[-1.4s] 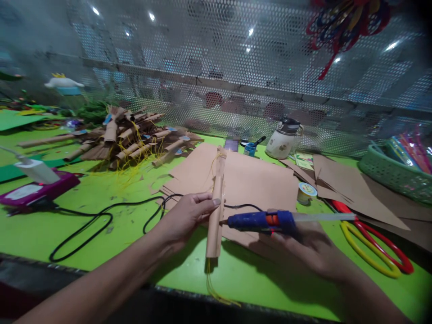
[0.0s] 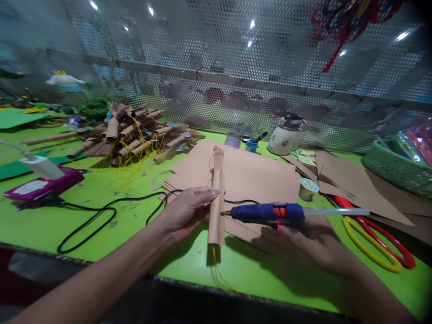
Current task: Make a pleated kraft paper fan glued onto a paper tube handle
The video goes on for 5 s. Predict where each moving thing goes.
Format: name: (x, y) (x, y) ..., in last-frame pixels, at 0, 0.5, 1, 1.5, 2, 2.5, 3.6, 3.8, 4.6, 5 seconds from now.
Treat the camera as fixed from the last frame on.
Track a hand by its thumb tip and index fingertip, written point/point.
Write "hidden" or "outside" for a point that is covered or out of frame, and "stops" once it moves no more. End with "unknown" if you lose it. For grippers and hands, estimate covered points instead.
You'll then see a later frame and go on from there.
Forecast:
blue hot glue gun: (270, 213) (272, 209) (275, 220) (275, 226) (276, 227) (274, 222) (275, 216) (270, 221) (274, 224) (272, 221)
left hand: (220, 195)/(223, 197) (218, 195)/(222, 194) (216, 194)/(221, 192) (216, 193)/(220, 191) (213, 192)/(218, 188) stops
right hand: (278, 230)/(273, 234) (280, 225)/(271, 228) (282, 236)/(271, 237) (284, 243)/(271, 231) (285, 243)/(270, 229) (283, 239)/(271, 233) (283, 235)/(276, 236) (281, 238)/(270, 234) (286, 242)/(269, 237) (283, 237)/(274, 244)

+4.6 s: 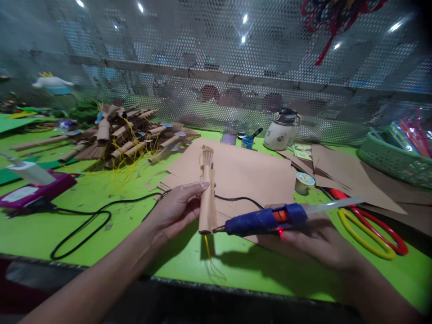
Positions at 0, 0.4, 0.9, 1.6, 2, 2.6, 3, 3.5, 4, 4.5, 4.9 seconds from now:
pleated kraft paper fan with tube handle: (207, 191) (207, 190) (208, 191) (207, 190) (211, 186) (210, 187) (220, 204) (225, 250) (228, 254) (228, 250) (228, 246)
blue hot glue gun: (269, 220) (267, 216) (266, 212) (263, 223) (270, 174) (254, 180) (243, 184) stops
left hand: (209, 190)/(214, 185) (209, 190)/(213, 186) (210, 192)/(215, 188) (209, 190)/(213, 188) (215, 191)/(217, 191) (216, 192)/(218, 192) (229, 213)/(228, 212) (226, 267)/(228, 267) (218, 265)/(214, 270) (222, 259)/(230, 251) (225, 253)/(224, 251)
right hand: (280, 237)/(264, 233) (278, 232)/(270, 239) (276, 228)/(270, 235) (281, 235)/(265, 234) (269, 184)/(264, 186) unknown

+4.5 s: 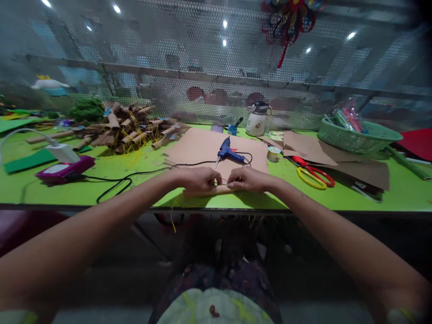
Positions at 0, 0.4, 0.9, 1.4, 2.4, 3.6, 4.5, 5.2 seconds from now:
pleated kraft paper fan with tube handle: (219, 190) (219, 188) (221, 190) (220, 189) (211, 192) stops
left hand: (215, 192)/(221, 191) (217, 190)/(217, 192) (217, 191)/(219, 192) (215, 193)/(223, 191) (202, 191)/(198, 197) (192, 194)/(198, 194) (193, 193)/(199, 192) (192, 194)/(199, 190)

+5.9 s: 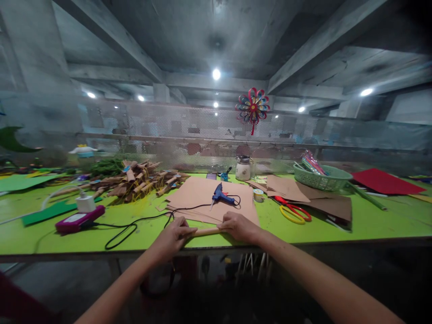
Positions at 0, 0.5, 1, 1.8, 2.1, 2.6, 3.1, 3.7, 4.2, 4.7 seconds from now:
pleated kraft paper fan with tube handle: (207, 232) (207, 231) (209, 232) (208, 232) (208, 233) (214, 232) (213, 230) (204, 206) (200, 210) (195, 211)
left hand: (193, 233)/(199, 230) (193, 233)/(199, 231) (195, 233)/(199, 232) (195, 234)/(199, 232) (195, 235)/(199, 232) (208, 231)/(207, 233) (211, 231)/(210, 233) (207, 211)/(206, 213) (204, 212)/(202, 212) (198, 216)/(202, 213)
right hand: (221, 229)/(221, 232) (221, 229)/(221, 233) (221, 229)/(221, 232) (222, 229)/(219, 231) (222, 229)/(220, 232) (222, 231)/(221, 233) (231, 216)/(228, 213) (223, 224)/(219, 232) (200, 242)/(199, 239) (203, 245)/(198, 249)

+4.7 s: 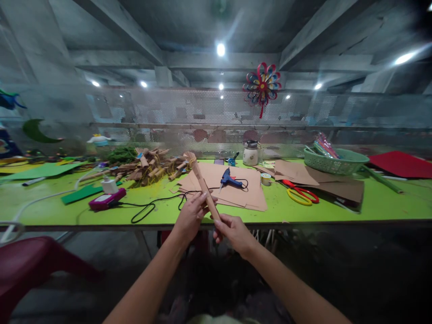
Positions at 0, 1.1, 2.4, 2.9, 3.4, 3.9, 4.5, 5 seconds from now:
pleated kraft paper fan with tube handle: (205, 192) (207, 172) hidden (215, 179) (229, 180) (229, 181) (199, 179) (190, 155)
left hand: (208, 196)/(211, 194) (209, 174)/(212, 173) unknown
right hand: (214, 220)/(209, 224) (230, 179)/(231, 180) (231, 179)/(230, 175) (219, 176)/(219, 178) (236, 157)/(235, 159) (250, 153)/(248, 157) (265, 148)/(264, 148) unknown

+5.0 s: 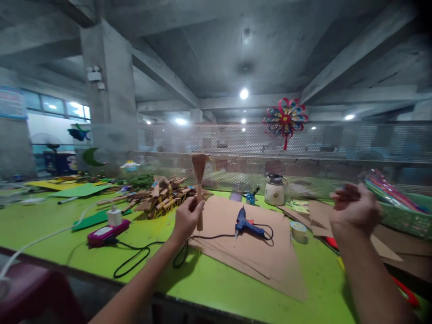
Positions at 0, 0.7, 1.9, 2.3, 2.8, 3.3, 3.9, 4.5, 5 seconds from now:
pleated kraft paper fan with tube handle: (199, 192) (250, 215) (272, 264) (282, 275) (239, 227) (240, 228) (227, 218) (227, 219) (230, 222)
left hand: (206, 203)/(203, 203) (239, 232)/(238, 233) (264, 296)/(260, 297) (275, 312)/(273, 309) (245, 253)/(247, 248) (244, 248)/(244, 247) (232, 236)/(233, 238) (227, 232)/(231, 234) (229, 234)/(233, 229)

